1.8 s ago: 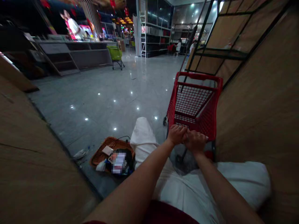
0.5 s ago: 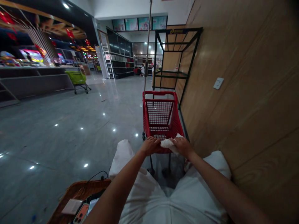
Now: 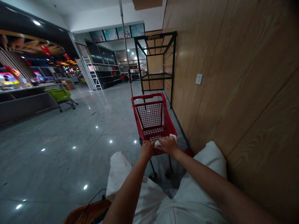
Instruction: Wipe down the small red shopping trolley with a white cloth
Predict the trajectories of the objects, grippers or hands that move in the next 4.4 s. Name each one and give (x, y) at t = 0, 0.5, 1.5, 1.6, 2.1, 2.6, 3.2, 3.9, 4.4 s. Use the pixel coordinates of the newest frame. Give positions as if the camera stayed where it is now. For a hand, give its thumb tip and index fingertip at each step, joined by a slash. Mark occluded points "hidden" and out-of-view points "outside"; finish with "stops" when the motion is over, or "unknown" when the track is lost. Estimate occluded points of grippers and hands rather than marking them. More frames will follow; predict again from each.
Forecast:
small red shopping trolley: (153, 122) (153, 121) (151, 118) (150, 115) (149, 112) (150, 114) stops
white cloth: (164, 142) (159, 142) (161, 137) (161, 133) (160, 125) (161, 130) (158, 130) (160, 128) (160, 131)
left hand: (155, 147)/(154, 146) (156, 148)/(155, 144) (149, 142)/(150, 140) (149, 139)/(149, 138) (147, 132)/(148, 131) (152, 135)/(153, 134) (152, 134)/(153, 132) (154, 133)/(155, 131) (155, 137)/(155, 133)
right hand: (158, 146)/(159, 141) (157, 145)/(154, 139) (162, 140)/(159, 134) (157, 139)/(156, 132) (159, 132)/(157, 126) (159, 135)/(156, 130) (157, 133)/(153, 130) (160, 131)/(156, 128) (156, 135)/(155, 131)

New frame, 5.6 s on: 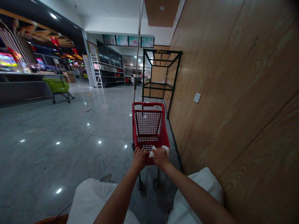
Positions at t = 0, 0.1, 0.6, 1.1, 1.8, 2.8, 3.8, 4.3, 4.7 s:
right hand: (153, 157)/(152, 151) (148, 157)/(147, 151) (153, 157)/(152, 151) (159, 156)/(156, 151) (155, 158)/(155, 151) (160, 159)/(155, 153) (150, 158)/(150, 152) (157, 158)/(154, 152) (161, 157)/(156, 152)

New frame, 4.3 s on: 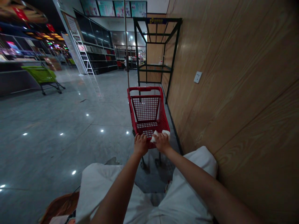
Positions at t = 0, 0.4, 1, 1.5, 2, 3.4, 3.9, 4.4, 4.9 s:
small red shopping trolley: (147, 116) (147, 116) (147, 117) (147, 118) (146, 119) (148, 122) (150, 122) (156, 123) (158, 123)
white cloth: (159, 136) (160, 136) (158, 137) (153, 137) (156, 135) (156, 128) (146, 133) (154, 132) (161, 128)
left hand: (147, 143)/(148, 139) (145, 144)/(146, 139) (143, 143)/(146, 139) (144, 143)/(146, 138) (131, 139)/(136, 135) (150, 145)/(145, 144) (141, 138)/(142, 137) (139, 138)/(139, 136) (140, 138)/(139, 136)
right hand: (155, 141)/(152, 135) (159, 140)/(154, 135) (158, 140)/(153, 136) (152, 141)/(148, 136) (150, 139)/(148, 136) (155, 133)/(151, 130) (147, 134)/(144, 132) (142, 138)/(142, 133) (153, 133)/(153, 128)

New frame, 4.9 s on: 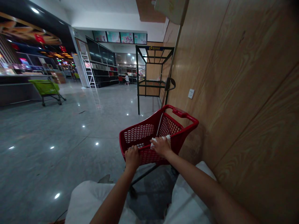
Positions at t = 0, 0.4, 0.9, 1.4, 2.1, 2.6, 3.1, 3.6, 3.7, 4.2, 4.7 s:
small red shopping trolley: (156, 136) (157, 136) (157, 137) (158, 136) (158, 136) (157, 137) (156, 136) (157, 138) (156, 137) (151, 139) (149, 140)
white cloth: (159, 142) (160, 142) (151, 146) (152, 145) (150, 146) (168, 138) (155, 142) (146, 146) (146, 146) (157, 138) (176, 130)
left hand: (138, 152)/(137, 149) (136, 153)/(137, 150) (138, 152)/(137, 150) (140, 153)/(139, 150) (140, 153)/(139, 150) (138, 153)/(138, 151) (135, 153)/(135, 151) (137, 153)/(137, 150) (135, 153)/(137, 149) (146, 147)/(148, 139) (146, 147)/(147, 140)
right hand: (151, 147)/(151, 141) (157, 146)/(155, 140) (140, 151)/(138, 146) (148, 153)/(147, 142) (147, 151)/(146, 145) (167, 142)/(164, 139) (152, 148)/(149, 145) (145, 151)/(143, 147) (147, 149)/(144, 146) (157, 139)/(156, 138) (180, 133)/(176, 132)

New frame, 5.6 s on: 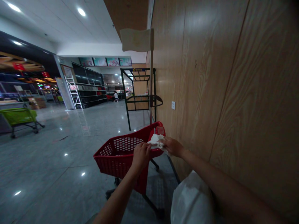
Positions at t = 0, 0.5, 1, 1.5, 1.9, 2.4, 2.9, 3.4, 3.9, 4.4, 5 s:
small red shopping trolley: (132, 156) (130, 156) (130, 153) (132, 153) (132, 152) (132, 153) (134, 152) (135, 153) (134, 151) stops
white cloth: (157, 141) (155, 135) (149, 135) (140, 138) (135, 140) (133, 141) (144, 138) (134, 143) (131, 138) (140, 135) (145, 135)
left hand: (150, 146)/(150, 146) (158, 157)/(153, 154) (141, 157)/(138, 160) (131, 149)/(128, 155) (128, 149)/(126, 155) (126, 149)/(125, 155) (124, 149)/(124, 155) (123, 149)/(122, 155) (123, 148)/(122, 153) (125, 147)/(125, 152) (127, 147)/(127, 151)
right hand: (162, 146)/(157, 142) (163, 142)/(157, 139) (153, 139)/(150, 137) (142, 141)/(138, 136) (130, 147)/(129, 144) (125, 148)/(125, 145) (145, 136)/(145, 135) (133, 141)/(132, 142) (124, 145)/(123, 145) (138, 140)/(135, 139) (139, 141)/(136, 140)

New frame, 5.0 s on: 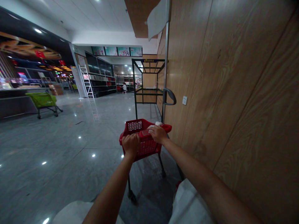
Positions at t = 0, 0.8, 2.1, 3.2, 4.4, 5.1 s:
white cloth: (155, 126) (143, 130) (141, 134) (148, 134) (149, 133) (152, 133)
right hand: (149, 131)/(145, 130) (137, 137)/(135, 133) (139, 141)/(136, 134) (149, 145)/(144, 133) (151, 144)/(146, 133) (153, 143)/(147, 132)

